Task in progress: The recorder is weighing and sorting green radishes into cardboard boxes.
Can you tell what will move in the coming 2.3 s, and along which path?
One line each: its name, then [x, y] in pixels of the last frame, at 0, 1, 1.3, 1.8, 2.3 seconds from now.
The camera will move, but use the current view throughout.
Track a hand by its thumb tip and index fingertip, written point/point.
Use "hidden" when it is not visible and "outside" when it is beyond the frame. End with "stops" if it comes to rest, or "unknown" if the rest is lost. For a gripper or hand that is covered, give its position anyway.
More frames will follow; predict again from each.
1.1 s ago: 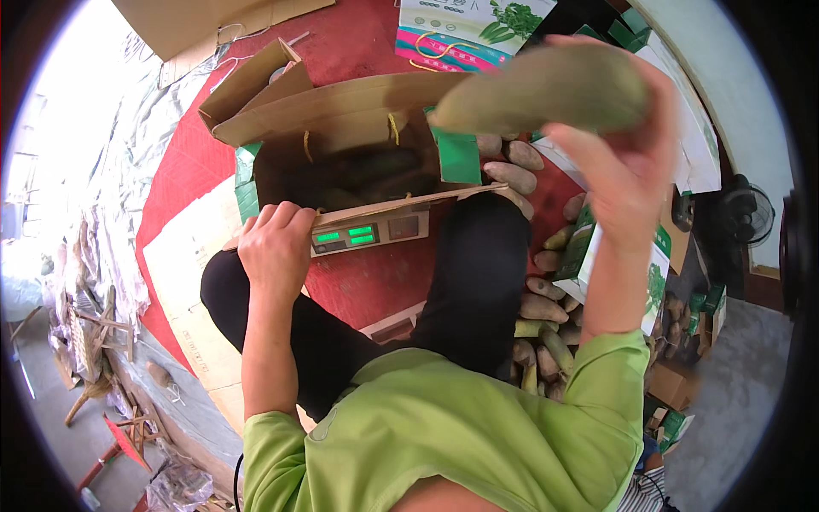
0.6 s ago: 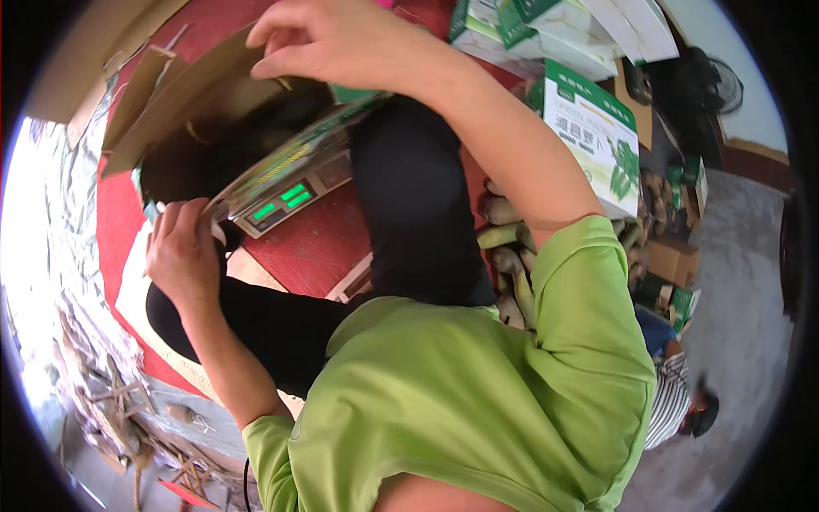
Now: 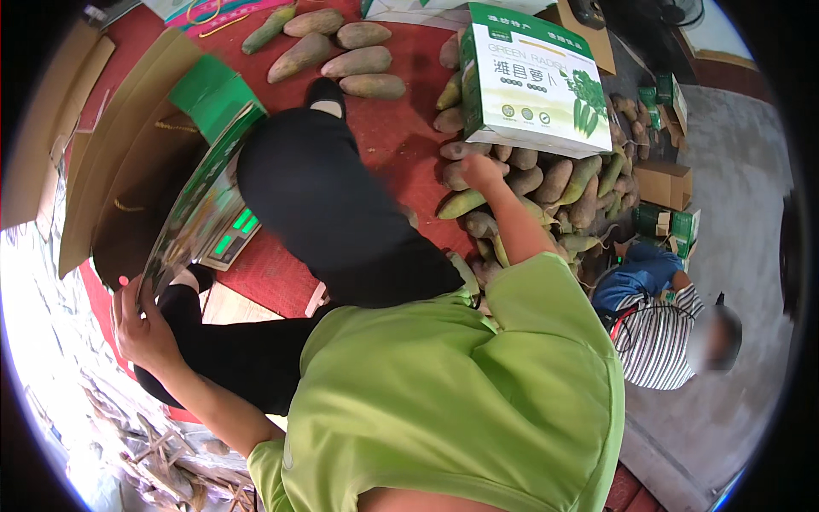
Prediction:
long brownish-green radish: [463, 174] [463, 174] [469, 148] outside [160, 178]
right hand: [461, 172]/[464, 166] [498, 200]/[497, 179] [475, 157]/[481, 129] unknown

